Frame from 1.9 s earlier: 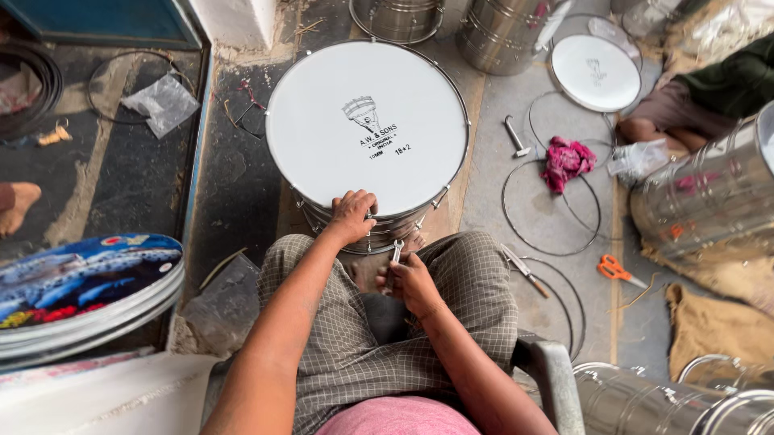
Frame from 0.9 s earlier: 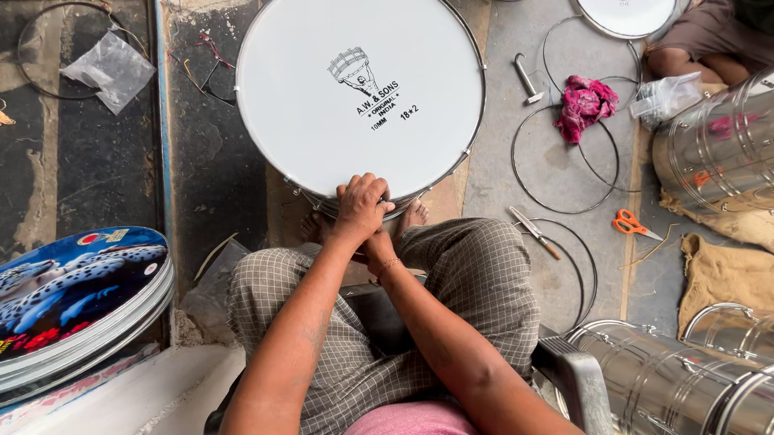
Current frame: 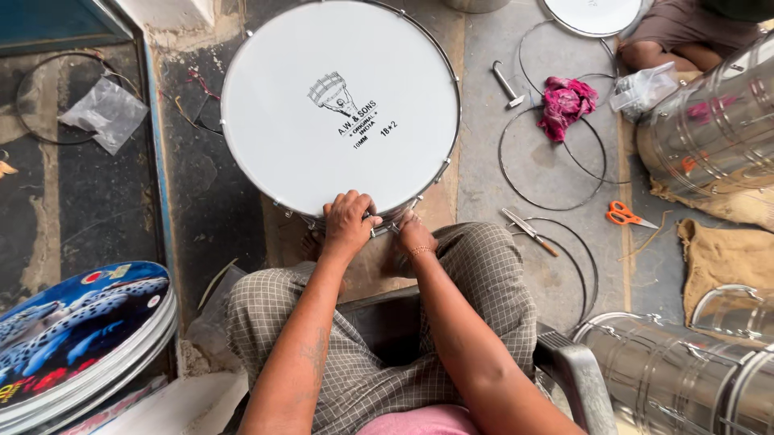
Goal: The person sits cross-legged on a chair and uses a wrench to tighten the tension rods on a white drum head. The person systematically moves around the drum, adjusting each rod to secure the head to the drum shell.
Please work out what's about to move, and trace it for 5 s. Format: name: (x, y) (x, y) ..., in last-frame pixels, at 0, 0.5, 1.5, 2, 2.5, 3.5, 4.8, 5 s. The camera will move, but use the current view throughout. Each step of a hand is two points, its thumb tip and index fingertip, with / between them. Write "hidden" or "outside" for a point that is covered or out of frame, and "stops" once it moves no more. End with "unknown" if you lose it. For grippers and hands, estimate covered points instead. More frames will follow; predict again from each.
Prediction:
right hand: (400, 235)/(407, 223) (351, 232)/(348, 230) (354, 238)/(356, 231) (389, 247)/(400, 227) (359, 231)/(353, 230) (358, 237)/(353, 237) (355, 239)/(352, 234) (379, 247)/(377, 240)

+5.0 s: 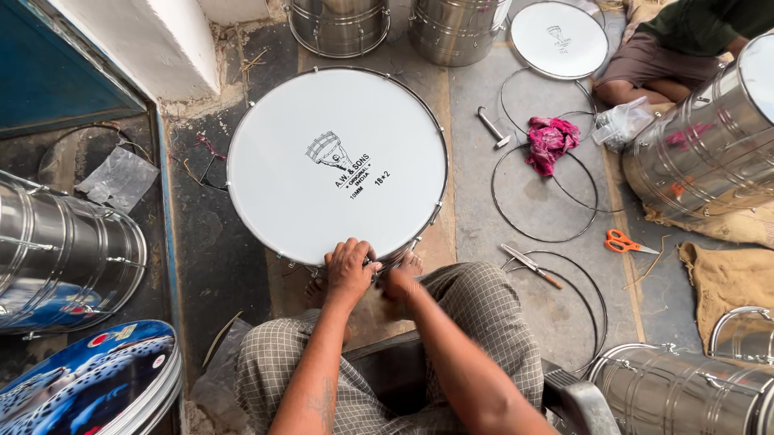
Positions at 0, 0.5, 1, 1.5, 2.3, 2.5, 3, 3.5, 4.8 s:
steel drum with white printed head: (336, 169) (339, 168) (338, 158) (329, 154) (300, 187) (319, 179) (323, 171) stops
small steel wrench: hidden (383, 282) (394, 268) (407, 254) (422, 227) (427, 219) (368, 299) (361, 286) (387, 267)
left hand: (380, 265)/(371, 255) (383, 257)/(372, 248) (382, 255)/(372, 245) (287, 218)/(268, 217) (315, 265)/(314, 267) (328, 269)/(326, 278) (368, 271)/(353, 261) (371, 267)/(356, 258) (374, 271)/(360, 262)
right hand: (381, 286)/(378, 279) (380, 291)/(381, 287) (362, 274)/(358, 276) (397, 259)/(398, 259) (415, 188)/(414, 190) (419, 227)/(414, 225) (363, 310)/(363, 307) (354, 291)/(349, 287) (399, 268)/(402, 260)

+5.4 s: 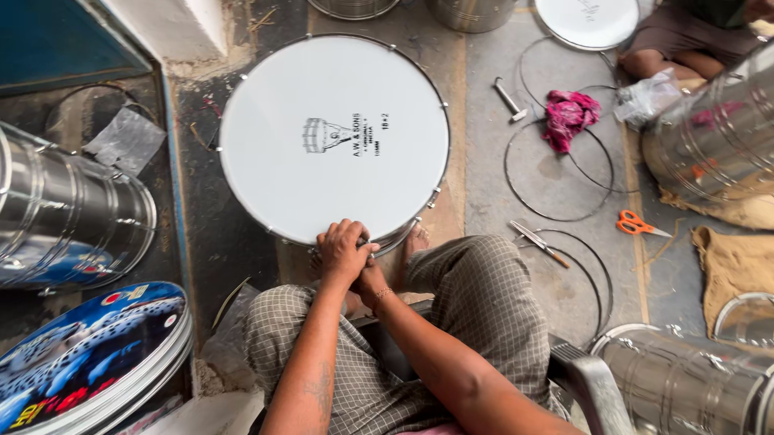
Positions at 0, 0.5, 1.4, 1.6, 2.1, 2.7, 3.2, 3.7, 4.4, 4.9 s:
steel drum with white printed head: (334, 143) (330, 139) (313, 143) (324, 131) (336, 129) (332, 129) (335, 127) (335, 130) (329, 161) (319, 204)
small steel wrench: hidden hidden hidden (360, 273) (363, 259) hidden hidden (376, 269) (376, 238) (380, 232)
left hand: (379, 248)/(364, 238) (378, 242)/(363, 232) (356, 247)/(340, 241) (369, 243)/(352, 234) (377, 243)/(363, 233) (377, 242)/(362, 233) (377, 243)/(364, 234) (378, 242)/(363, 233) (381, 235)/(366, 219) outside
right hand: (351, 262)/(348, 259) (379, 273)/(384, 270) (366, 267)/(370, 269) (357, 282)/(356, 281) (345, 266)/(342, 264) (392, 259)/(393, 254) (352, 259)/(347, 259) (371, 276)/(369, 274) (386, 244)/(389, 238) (393, 234)/(389, 231)

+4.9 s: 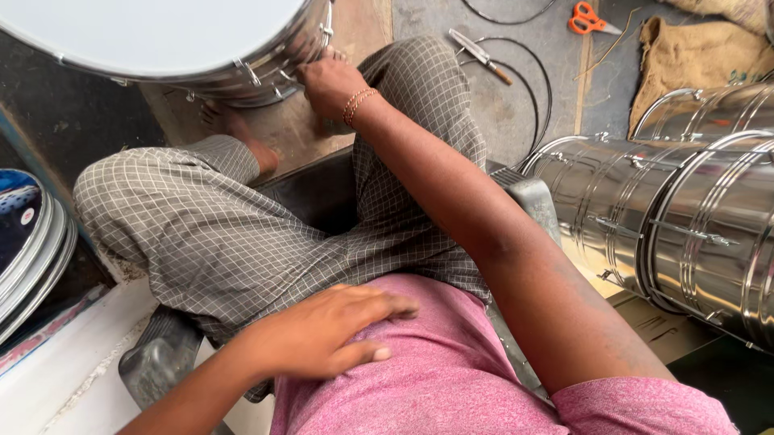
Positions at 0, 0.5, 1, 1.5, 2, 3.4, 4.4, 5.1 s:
steel drum with white printed head: (169, 30) (169, 30) (169, 30) (169, 30) outside outside outside outside
small steel wrench: (294, 79) (289, 81) (286, 84) (311, 108) (296, 135) hidden (304, 128) (305, 110)
left hand: (385, 358)/(412, 307) (375, 370)/(394, 296) (383, 365)/(422, 281) (178, 119)/(170, 109) (280, 90)/(250, 71) (279, 88)/(249, 76) stops
right hand: (310, 80)/(307, 78) (308, 86)/(303, 82) (303, 93)/(302, 87) (305, 94)/(303, 86) (290, 149)/(293, 143) (310, 143)/(315, 128) (298, 137)/(301, 124) (313, 120)/(318, 84)

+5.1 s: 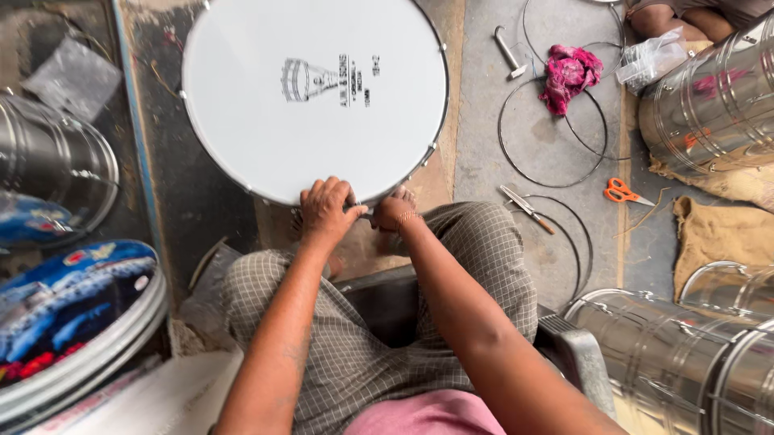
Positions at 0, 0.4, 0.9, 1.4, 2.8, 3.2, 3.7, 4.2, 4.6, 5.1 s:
steel drum with white printed head: (314, 91) (309, 88) (315, 85) (310, 95) (312, 86) (312, 87) (314, 88) (310, 86) (324, 108) (306, 108)
small steel wrench: (370, 217) (352, 229) (356, 233) (361, 238) hidden (372, 221) (378, 216) (385, 212) (409, 176) (446, 122)
left hand: (365, 211)/(347, 202) (364, 207)/(345, 198) (367, 207)/(348, 198) (366, 213)/(346, 203) (368, 209)/(348, 199) (369, 209)/(349, 199) (370, 207)/(350, 198) (346, 189)/(327, 179) (239, 169)/(232, 180) (315, 206)/(314, 218)
right hand: (376, 226)/(384, 198) (345, 239)/(343, 234) (356, 224)/(350, 221) (354, 247)/(351, 244) (346, 220)/(344, 218) (373, 237)/(375, 239) (338, 220)/(335, 217) (382, 213)/(388, 200) (399, 188)/(402, 194) (432, 127)/(435, 135)

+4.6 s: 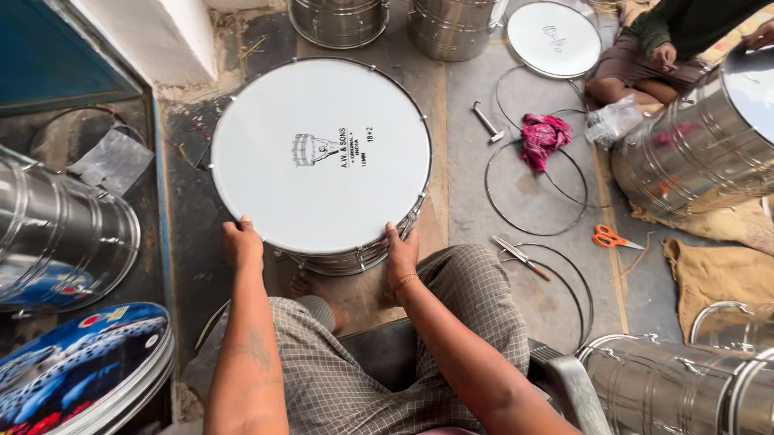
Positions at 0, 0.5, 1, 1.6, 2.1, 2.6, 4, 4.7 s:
steel drum with white printed head: (321, 158) (306, 158) (303, 144) stops
small steel wrench: (401, 216) (430, 167) (349, 271) (343, 262) (353, 269) (345, 272) (347, 262) hidden
left hand: (246, 216)/(240, 226) (315, 246)/(314, 258) (337, 251)/(320, 216) (344, 242)/(328, 235) stops
right hand: (391, 226)/(395, 232) (417, 172)/(421, 178) (346, 281)/(343, 279) (338, 264)/(336, 263) (353, 278)/(352, 274) (341, 274)/(337, 272) (351, 267)/(345, 259) (330, 259)/(330, 252)

